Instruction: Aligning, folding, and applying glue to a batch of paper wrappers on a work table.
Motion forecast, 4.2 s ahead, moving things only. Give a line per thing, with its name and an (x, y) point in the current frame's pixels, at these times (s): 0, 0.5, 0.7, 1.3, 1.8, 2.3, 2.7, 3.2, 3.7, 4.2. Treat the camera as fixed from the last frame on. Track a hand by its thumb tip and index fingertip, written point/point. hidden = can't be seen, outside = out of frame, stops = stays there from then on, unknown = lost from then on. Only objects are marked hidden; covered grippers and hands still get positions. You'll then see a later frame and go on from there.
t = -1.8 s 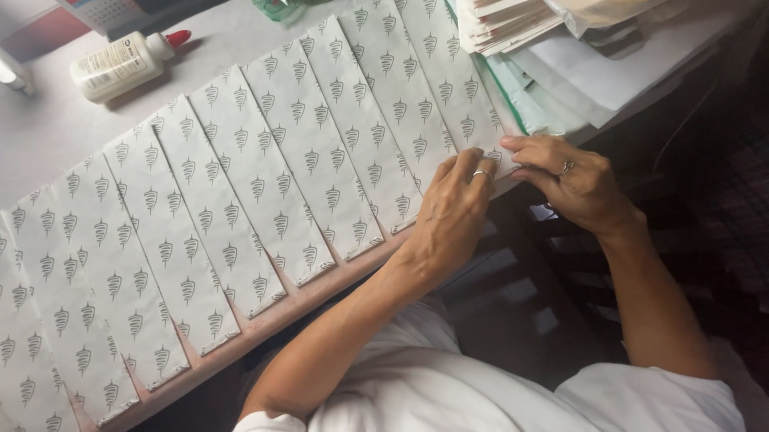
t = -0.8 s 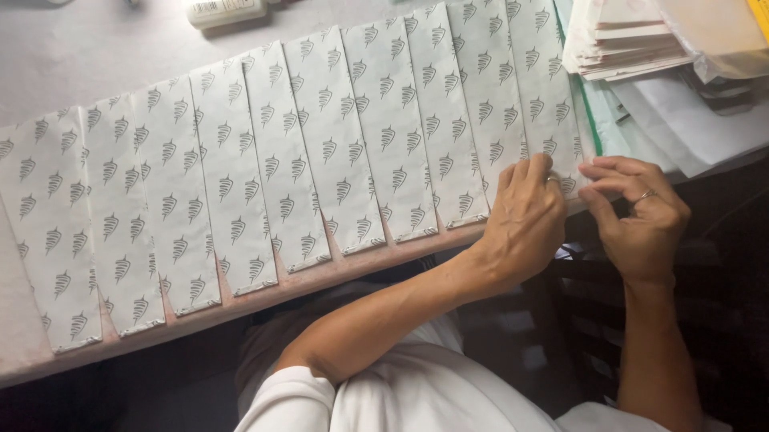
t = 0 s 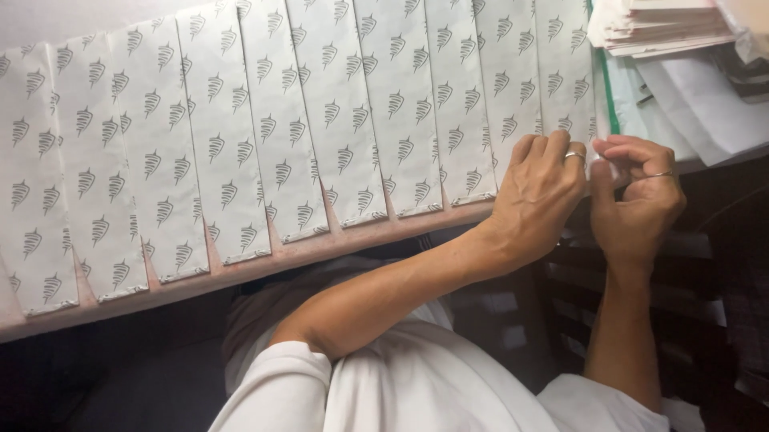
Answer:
white patterned paper wrapper: (512, 77) (512, 77) (514, 79) (516, 79) (516, 79) (516, 86) (516, 88) stops
left hand: (545, 188)/(568, 173) (491, 192)/(527, 172) (484, 198)/(519, 178) (491, 182)/(512, 192) (487, 184)/(505, 187) (485, 203)/(500, 203) (493, 186)/(503, 187) (487, 185)/(506, 189) (467, 197)/(474, 183) (442, 186)/(445, 202)
right hand: (601, 160)/(609, 153) (572, 172)/(587, 156) (538, 187)/(547, 172) (538, 186)/(549, 176) (541, 185)/(548, 178) (545, 184)/(549, 184) (533, 175)/(544, 170) (543, 165)/(554, 161) (517, 185)/(524, 171) (489, 187)/(491, 181)

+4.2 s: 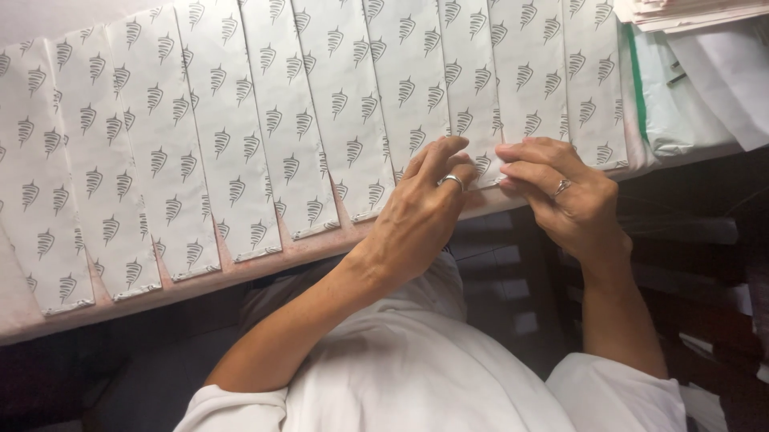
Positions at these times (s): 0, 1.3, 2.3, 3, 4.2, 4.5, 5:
left hand: (452, 177)/(457, 194) (461, 194)/(457, 195) (389, 202)/(400, 209) (397, 207)/(404, 208) (416, 203)/(411, 197) (399, 219)/(411, 210) (346, 221)/(349, 212)
right hand: (502, 177)/(505, 170) (474, 179)/(490, 163) (443, 203)/(440, 189) (444, 202)/(436, 197) (441, 190)/(438, 185) (444, 191)/(432, 186) (384, 208)/(370, 201)

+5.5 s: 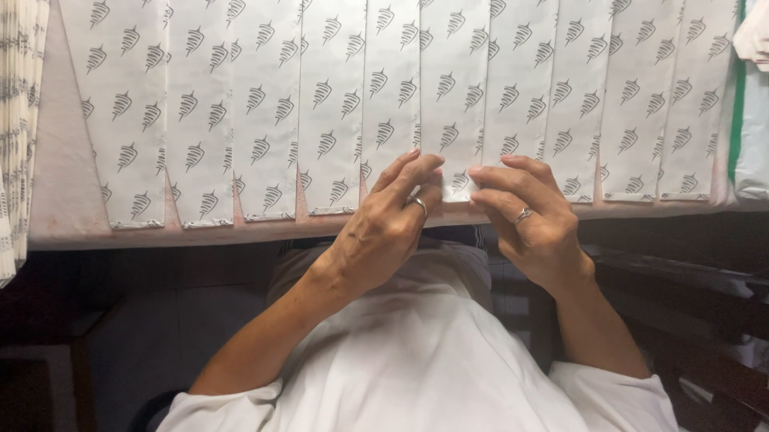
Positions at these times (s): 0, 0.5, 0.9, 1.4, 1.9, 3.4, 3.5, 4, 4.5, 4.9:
left hand: (430, 200)/(432, 204) (435, 205)/(431, 211) (426, 205)/(431, 203) (438, 200)/(438, 197) (375, 205)/(382, 194) (374, 208)/(366, 210) (372, 208)/(366, 205) (388, 206)/(381, 197) (306, 221)/(305, 210) (311, 216)/(306, 210)
right hand: (476, 199)/(470, 196) (469, 198)/(476, 206) (453, 197)/(461, 189) (471, 197)/(465, 199) (422, 208)/(410, 195) (396, 202)/(403, 199) (387, 205)/(399, 194) (412, 199)/(397, 195) (343, 215)/(329, 208) (348, 208)/(330, 208)

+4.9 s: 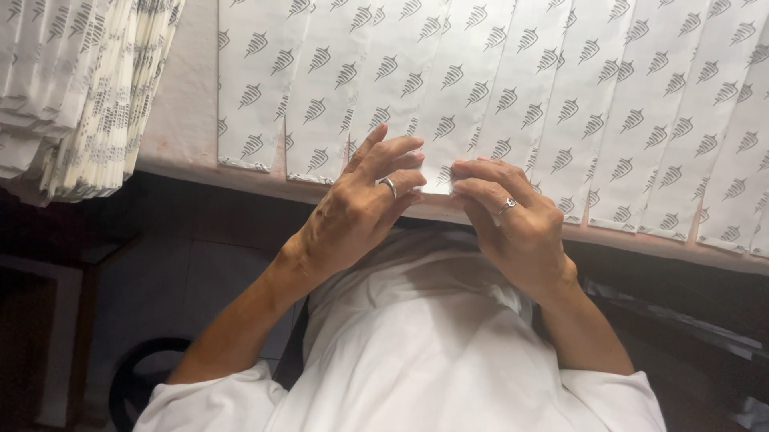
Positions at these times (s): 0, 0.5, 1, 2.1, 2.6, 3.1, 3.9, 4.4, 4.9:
left hand: (419, 193)/(420, 187) (418, 199)/(416, 201) (420, 190)/(411, 191) (363, 189)/(362, 176) (355, 184)/(352, 172) (358, 186)/(350, 187) (348, 182)/(343, 167) (352, 173)/(346, 160) (307, 185)/(296, 165)
right hand: (461, 193)/(450, 189) (457, 200)/(451, 202) (450, 193)/(456, 197) (401, 194)/(392, 179) (386, 187)/(378, 181) (390, 186)/(388, 192) (380, 184)/(381, 182) (384, 182)/(378, 178) (384, 173)/(362, 163)

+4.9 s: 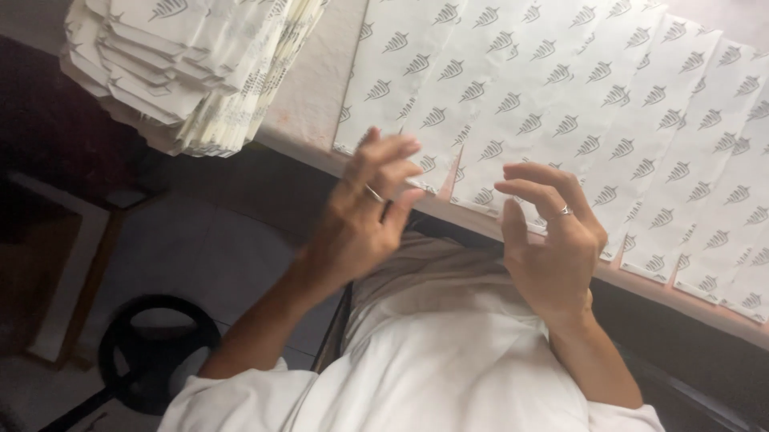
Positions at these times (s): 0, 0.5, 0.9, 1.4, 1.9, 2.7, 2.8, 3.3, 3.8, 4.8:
white patterned paper wrapper: (392, 54) (392, 54) (392, 54) (392, 54) (392, 54) (395, 49) (395, 49) (393, 52) (395, 50) (398, 37)
left hand: (423, 190)/(425, 171) (402, 179)/(405, 169) (399, 173)/(399, 171) (401, 165)/(392, 151) (424, 174)/(400, 144) (340, 151)/(335, 130) (338, 149)/(335, 139) (337, 135)/(330, 143) (323, 133)/(324, 119) (352, 149)/(338, 138)
right hand: (505, 197)/(494, 183) (435, 187)/(432, 181) (438, 180)/(434, 187) (413, 175)/(429, 166) (435, 176)/(428, 180) (365, 158)/(369, 158) (367, 157)/(367, 158) (375, 146)/(373, 162) (361, 147)/(362, 136) (447, 188)/(446, 163)

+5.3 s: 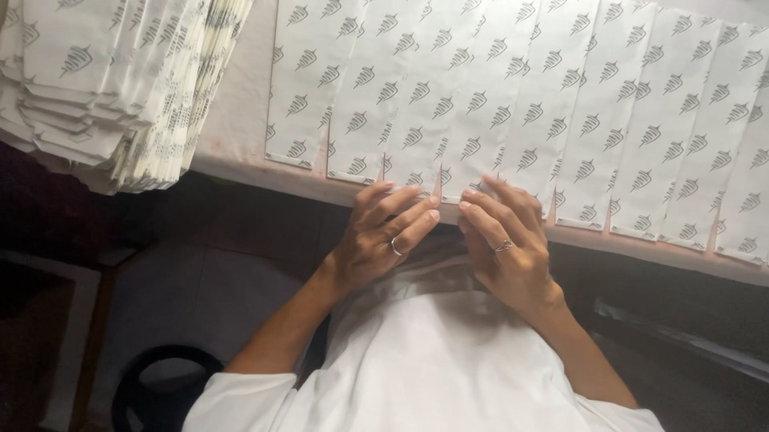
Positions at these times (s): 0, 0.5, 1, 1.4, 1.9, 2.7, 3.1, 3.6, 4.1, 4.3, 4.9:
white patterned paper wrapper: (309, 54) (309, 54) (309, 54) (309, 54) (309, 54) (309, 54) (309, 54) (309, 54) (311, 44) (312, 45) (383, 61)
white patterned paper wrapper: (423, 79) (423, 79) (423, 79) (423, 79) (423, 79) (423, 79) (423, 79) (423, 79) (423, 79) (423, 79) (439, 46)
white patterned paper wrapper: (752, 156) (752, 156) (752, 156) (752, 156) (752, 156) (752, 156) (752, 156) (752, 156) (752, 156) outside hidden
white patterned paper wrapper: hidden hidden hidden hidden hidden outside outside outside outside outside (689, 135)
left hand: (426, 221)/(441, 214) (425, 220)/(434, 208) (430, 218)/(441, 210) (401, 207)/(419, 198) (420, 204)/(414, 205) (436, 206)/(433, 209) (419, 201)/(404, 201) (302, 47)/(237, 4) (340, 40)/outside (352, 34)/outside (445, 59)/(380, 25)
right hand: (468, 220)/(458, 206) (455, 220)/(457, 197) (451, 207)/(448, 205) (478, 207)/(484, 225) (495, 215)/(495, 216) (490, 210)/(491, 213) (572, 217)/(570, 225) outside outside (764, 153)/outside (642, 130)/(646, 98)

